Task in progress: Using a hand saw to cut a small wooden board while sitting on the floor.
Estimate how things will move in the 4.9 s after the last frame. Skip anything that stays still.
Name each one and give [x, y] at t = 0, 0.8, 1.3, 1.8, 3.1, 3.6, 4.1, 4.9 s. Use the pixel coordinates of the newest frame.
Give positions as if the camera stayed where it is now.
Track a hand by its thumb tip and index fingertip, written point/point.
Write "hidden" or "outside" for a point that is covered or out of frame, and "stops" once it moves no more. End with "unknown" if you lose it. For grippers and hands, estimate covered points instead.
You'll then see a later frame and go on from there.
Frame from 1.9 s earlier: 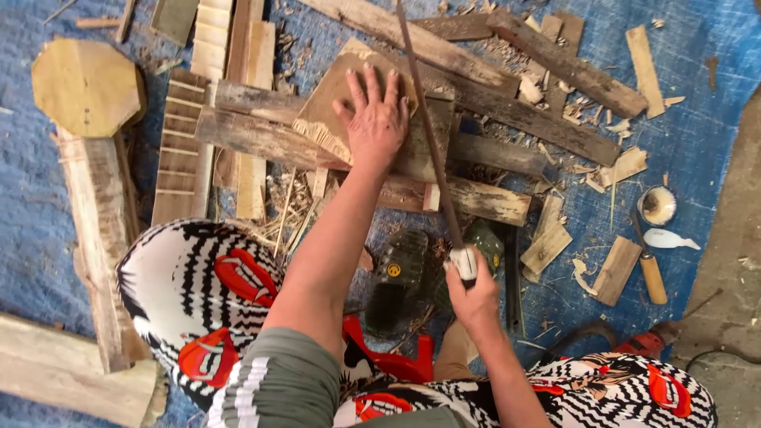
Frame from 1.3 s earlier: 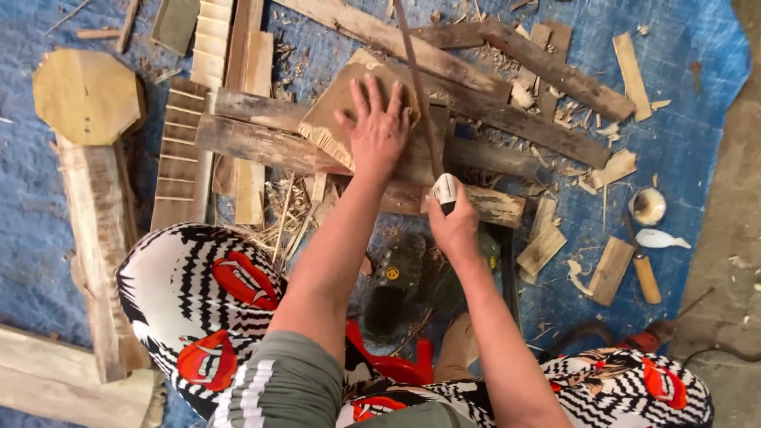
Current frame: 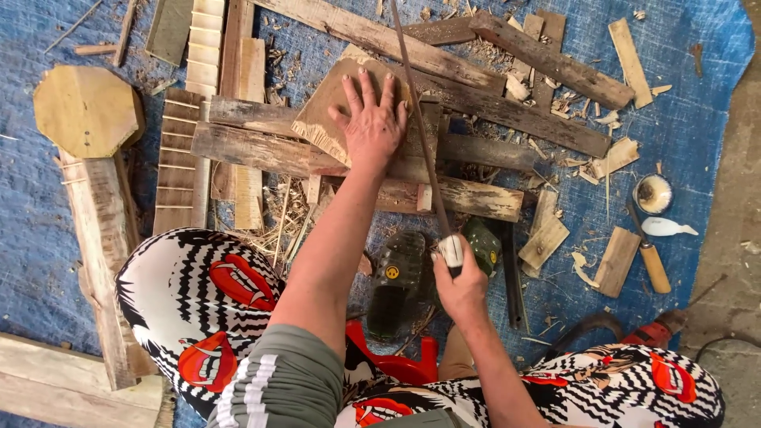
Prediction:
hand saw with white and black handle: [427, 152] [427, 139] [431, 168] [435, 183] [412, 102] [411, 103] [429, 167] [409, 90]
right hand: [438, 259]/[451, 235] [439, 243]/[455, 218] [448, 275]/[465, 253] [449, 291]/[464, 267] [428, 203]/[442, 178] [427, 200]/[440, 176] [438, 262]/[454, 238] [422, 189]/[438, 164]

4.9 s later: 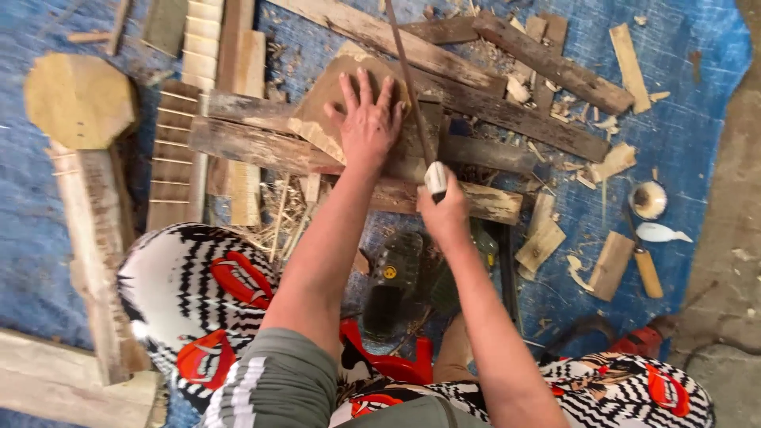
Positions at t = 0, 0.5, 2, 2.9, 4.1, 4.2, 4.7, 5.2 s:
hand saw with white and black handle: [413, 93] [431, 169] [414, 94] [435, 188] [433, 189] [434, 194] [430, 174] [417, 122]
right hand: [424, 192]/[440, 167] [440, 265]/[455, 240] [425, 192]/[442, 167] [446, 286]/[459, 262] [441, 286]/[459, 262] [442, 293]/[456, 267] [438, 275]/[456, 249] [429, 221]/[446, 193]

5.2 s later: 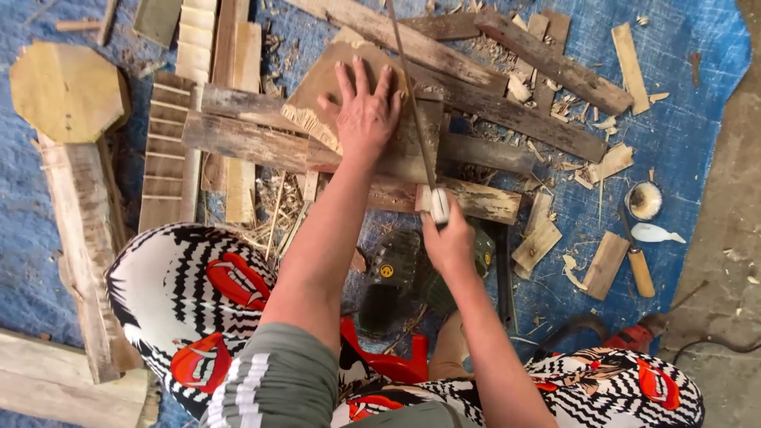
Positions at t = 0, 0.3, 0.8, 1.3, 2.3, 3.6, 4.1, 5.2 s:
hand saw with white and black handle: [417, 119] [432, 178] [436, 183] [420, 121] [428, 162] [429, 145] [432, 186] [472, 132]
left hand: [401, 95]/[386, 66] [403, 96]/[389, 68] [405, 92]/[389, 65] [401, 93]/[387, 67] [403, 97]/[390, 71] [404, 96]/[392, 72] [398, 93]/[386, 70] [338, 85]/[306, 47]
right hand: [427, 220]/[445, 192] [443, 277]/[459, 251] [442, 282]/[457, 257] [432, 221]/[451, 192] [439, 261]/[454, 238] [436, 244]/[453, 219] [441, 285]/[456, 260] [459, 236]/[471, 218]

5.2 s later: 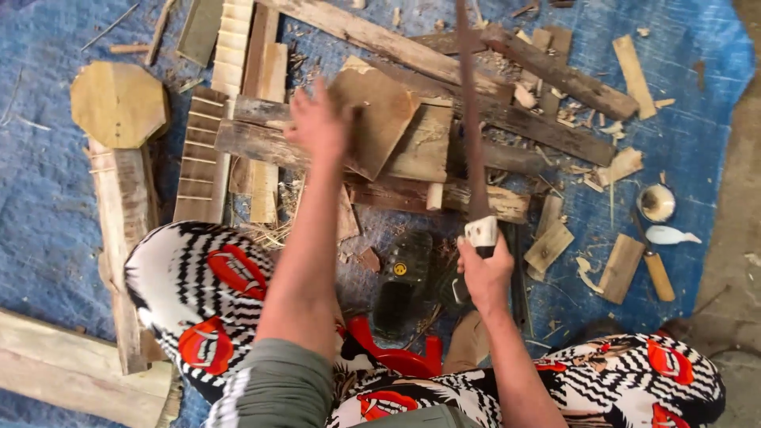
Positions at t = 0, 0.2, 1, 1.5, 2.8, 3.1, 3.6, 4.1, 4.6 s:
hand saw with white and black handle: [473, 145] [467, 153] [444, 148] [438, 146] [431, 144] [431, 142] [430, 154] [424, 157] [419, 140]
left hand: [351, 108]/[322, 77] [334, 110]/[321, 101] [333, 144]/[326, 141] [343, 147]/[336, 149] [370, 154]/[349, 151] [371, 156]/[348, 151] [398, 127]/[391, 99] stops
right hand: [464, 243]/[476, 226] [460, 244]/[475, 232] [447, 238]/[470, 220] [443, 237]/[467, 217] [437, 235]/[458, 216] [435, 236]/[455, 217] [428, 246]/[448, 226] [431, 246]/[449, 226] [425, 228]/[445, 208]

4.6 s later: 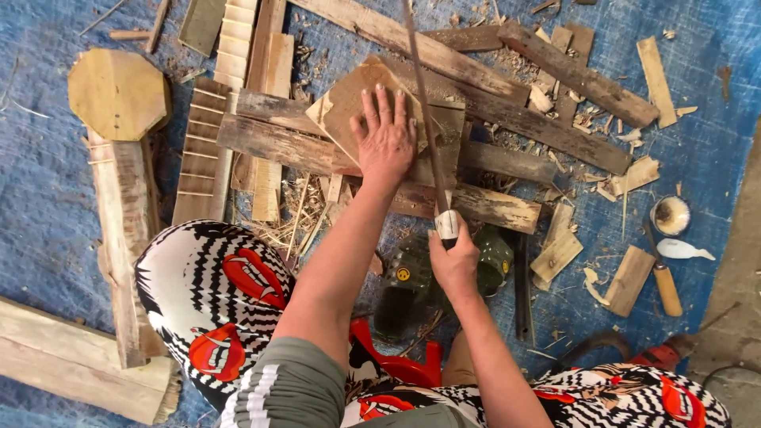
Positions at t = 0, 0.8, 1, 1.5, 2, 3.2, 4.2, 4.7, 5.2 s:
hand saw with white and black handle: [430, 137] [437, 151] [438, 157] [437, 151] [442, 158] [437, 149] [438, 143] [440, 148] [442, 148]
right hand: [432, 232]/[454, 210] [439, 246]/[463, 228] [437, 254]/[462, 236] [436, 247]/[459, 226] [449, 259]/[467, 235] [448, 249]/[463, 225] stops

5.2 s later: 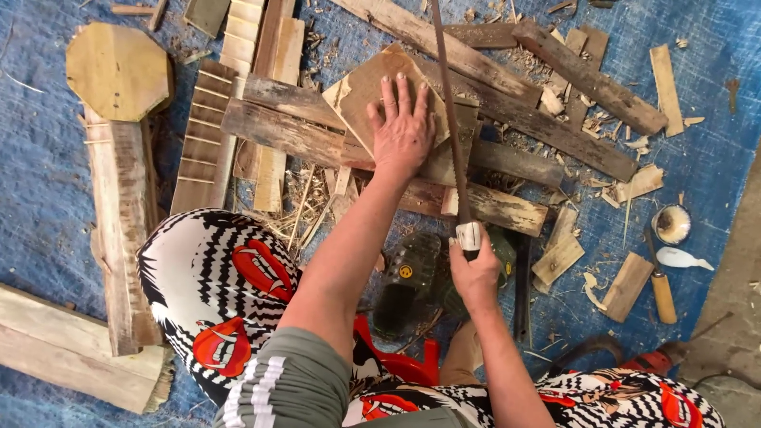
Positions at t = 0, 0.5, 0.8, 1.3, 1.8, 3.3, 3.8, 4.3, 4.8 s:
hand saw with white and black handle: [455, 145] [457, 154] [456, 160] [452, 151] [454, 144] [459, 161] [459, 160] [455, 145] [456, 146]
right hand: [456, 247]/[473, 223] [458, 254]/[475, 232] [460, 261]/[478, 239] [454, 250]/[471, 227] [456, 243]/[472, 222] [463, 261]/[480, 238] [464, 262]/[480, 239] [459, 247]/[477, 224] [459, 247]/[477, 225]

